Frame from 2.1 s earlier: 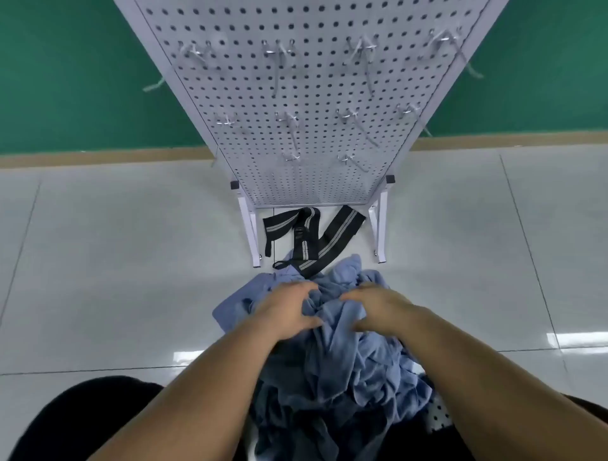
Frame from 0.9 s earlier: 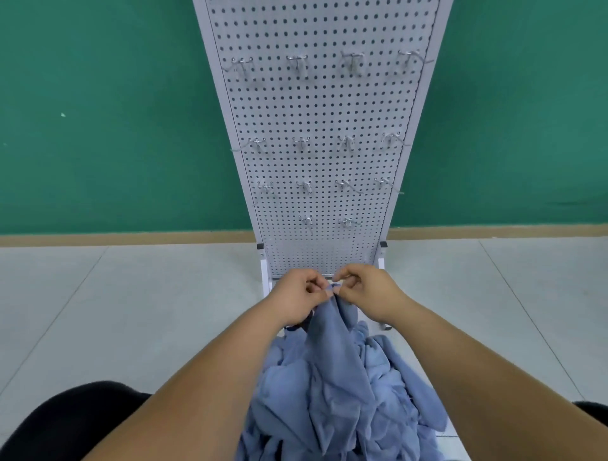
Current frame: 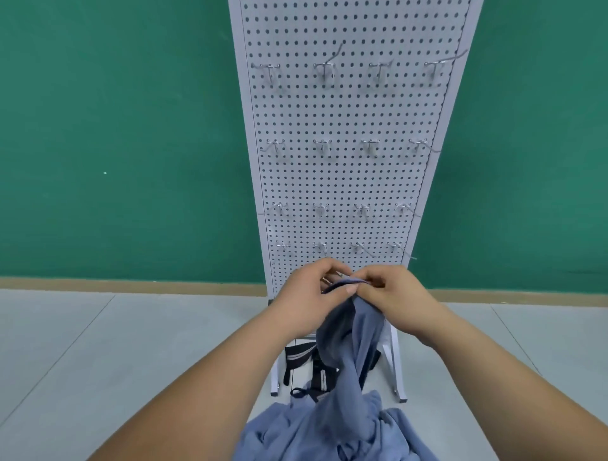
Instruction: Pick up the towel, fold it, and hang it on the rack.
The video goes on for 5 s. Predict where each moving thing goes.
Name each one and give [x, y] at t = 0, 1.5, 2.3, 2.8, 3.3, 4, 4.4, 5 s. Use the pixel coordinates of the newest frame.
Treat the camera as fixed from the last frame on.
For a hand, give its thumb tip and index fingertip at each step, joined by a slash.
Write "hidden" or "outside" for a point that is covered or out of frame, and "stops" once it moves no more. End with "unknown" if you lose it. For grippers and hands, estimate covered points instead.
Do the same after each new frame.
blue towel: [349, 352] [342, 318] [341, 329] [338, 337] [337, 310] [353, 352] [324, 338] [342, 346]
left hand: [355, 286]/[352, 274] [287, 258]/[289, 251] [303, 271]/[305, 271] [310, 272]/[310, 278] [259, 264]/[263, 270] [332, 281]/[334, 273] [341, 284]/[340, 270] [342, 282]/[339, 269]
right hand: [354, 287]/[345, 289] [374, 279]/[375, 283] [371, 281]/[374, 287] [367, 287]/[371, 289] [406, 285]/[409, 290] [349, 285]/[353, 282] [348, 271]/[353, 280] [348, 286]/[351, 283]

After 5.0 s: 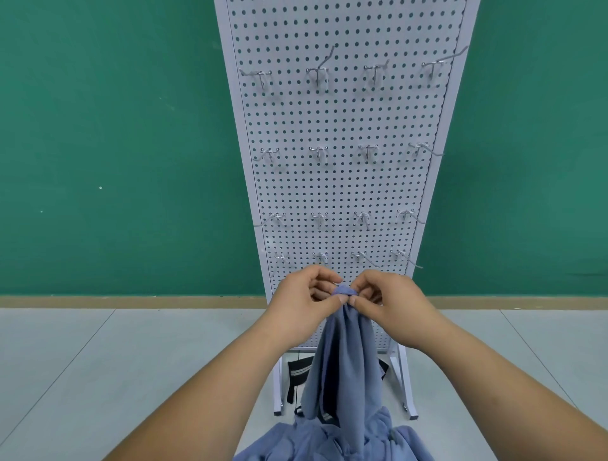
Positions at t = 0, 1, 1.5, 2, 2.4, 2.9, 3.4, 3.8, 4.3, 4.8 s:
blue towel: [345, 366] [335, 324] [347, 321] [343, 329] [354, 295] [351, 343] [343, 362] [347, 349] [330, 327] [337, 341]
left hand: [342, 297]/[339, 282] [259, 272]/[257, 271] [251, 287]/[258, 287] [241, 285]/[245, 284] [251, 260]/[253, 261] [302, 290]/[303, 291] [340, 299]/[338, 301] [317, 302]/[326, 292] [298, 282]/[300, 278] [295, 289]/[292, 281]
right hand: [349, 300]/[352, 297] [417, 297]/[430, 302] [428, 268]/[428, 254] [421, 275]/[432, 276] [449, 243]/[444, 249] [384, 276]/[387, 282] [348, 296]/[346, 297] [353, 296]/[352, 291] [386, 288]/[386, 287] [381, 297]/[386, 298]

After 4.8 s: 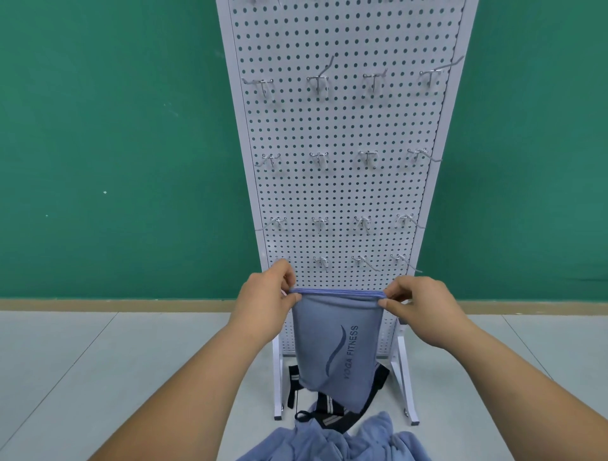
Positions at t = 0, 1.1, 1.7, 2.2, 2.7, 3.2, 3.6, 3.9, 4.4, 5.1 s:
blue towel: [337, 344] [329, 318] [343, 327] [341, 309] [344, 304] [334, 318] [338, 314] [336, 310] [337, 292] [330, 296]
left hand: [296, 293]/[292, 285] [281, 259]/[282, 258] [272, 279]/[262, 277] [271, 286]/[274, 268] [281, 288]/[278, 289] [284, 299]/[271, 288] [280, 299]/[271, 294] [318, 294]/[314, 284] [316, 288]/[312, 281] [327, 282]/[327, 275]
right hand: [381, 301]/[386, 302] [398, 349]/[402, 345] [399, 289]/[403, 285] [403, 289]/[395, 279] [407, 292]/[400, 283] [392, 324]/[393, 302] [402, 307]/[400, 295] [358, 301]/[361, 274] [358, 290]/[368, 274] [334, 291]/[339, 270]

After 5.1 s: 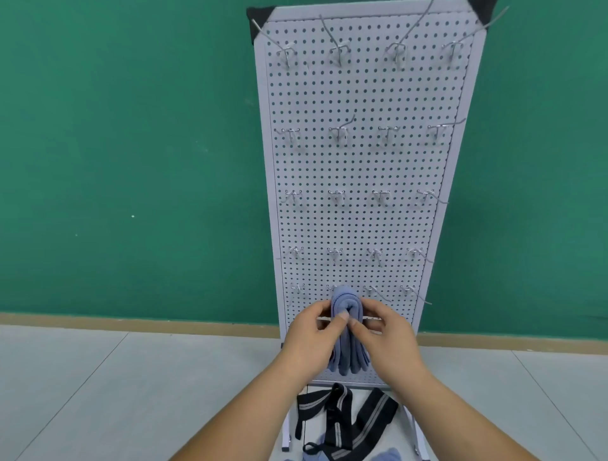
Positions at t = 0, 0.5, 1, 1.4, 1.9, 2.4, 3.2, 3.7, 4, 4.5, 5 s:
blue towel: [347, 325] [311, 214] [252, 1] [267, 69] [273, 76] [269, 100] stops
blue towel: hidden hidden hidden hidden hidden hidden outside outside outside [357, 421] [364, 424]
left hand: [345, 311]/[344, 305] [293, 205]/[295, 191] outside [249, 57]/[251, 60] [257, 101]/[257, 91] [305, 329]/[300, 306] outside [330, 412]/[333, 407] [339, 356]/[337, 353] [298, 330]/[298, 332] [353, 327]/[354, 335]
right hand: [350, 320]/[355, 301] [324, 200]/[320, 189] outside [291, 46]/[285, 53] [278, 89]/[282, 63] [325, 312]/[327, 282] outside [365, 450]/[368, 456] [376, 353]/[376, 361] [419, 353]/[411, 353] [377, 354]/[377, 349]

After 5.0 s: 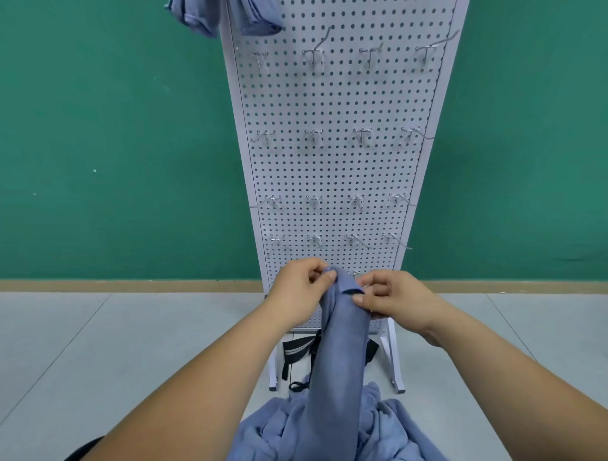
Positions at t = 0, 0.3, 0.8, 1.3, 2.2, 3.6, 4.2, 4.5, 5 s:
blue towel: [340, 361] [341, 351] [335, 339] [344, 304] [350, 339] [348, 359] [343, 328] [346, 329] [329, 297]
left hand: [330, 272]/[332, 280] [346, 285]/[345, 268] [309, 251]/[312, 255] [261, 232]/[264, 237] [313, 270]/[317, 265] [334, 274]/[334, 260] [342, 277]/[342, 270] [304, 259]/[308, 256] [272, 258]/[275, 257]
right hand: [354, 297]/[354, 292] [357, 273]/[357, 286] [362, 279]/[366, 288] [406, 278]/[401, 280] [376, 282]/[379, 285] [349, 282]/[353, 281] [351, 281]/[353, 286] [375, 290]/[378, 287] [417, 275]/[419, 274]

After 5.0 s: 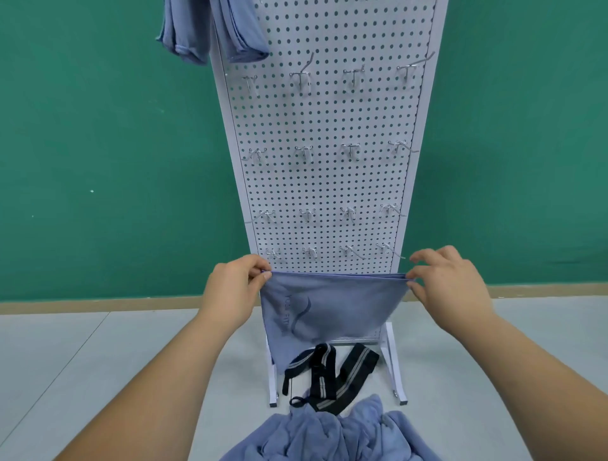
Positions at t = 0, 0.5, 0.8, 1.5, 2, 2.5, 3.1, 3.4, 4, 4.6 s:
blue towel: [325, 309] [336, 326] [330, 325] [345, 342] [336, 340] [339, 343] [327, 314] [334, 327] [342, 334] [331, 295]
left hand: [267, 272]/[270, 271] [254, 277]/[259, 273] [250, 270]/[252, 275] [301, 284]/[298, 285] [333, 293]/[330, 291] [329, 290]/[341, 286] [300, 281]/[303, 279] [292, 287]/[295, 281] [325, 280]/[327, 281] [262, 255]/[264, 260]
right hand: [410, 284]/[413, 283] [399, 274]/[402, 274] [402, 271]/[404, 273] [379, 274]/[378, 276] [343, 290]/[342, 288] [340, 293]/[344, 288] [372, 284]/[369, 286] [368, 286]/[368, 287] [344, 326]/[344, 302] [393, 295]/[396, 293]

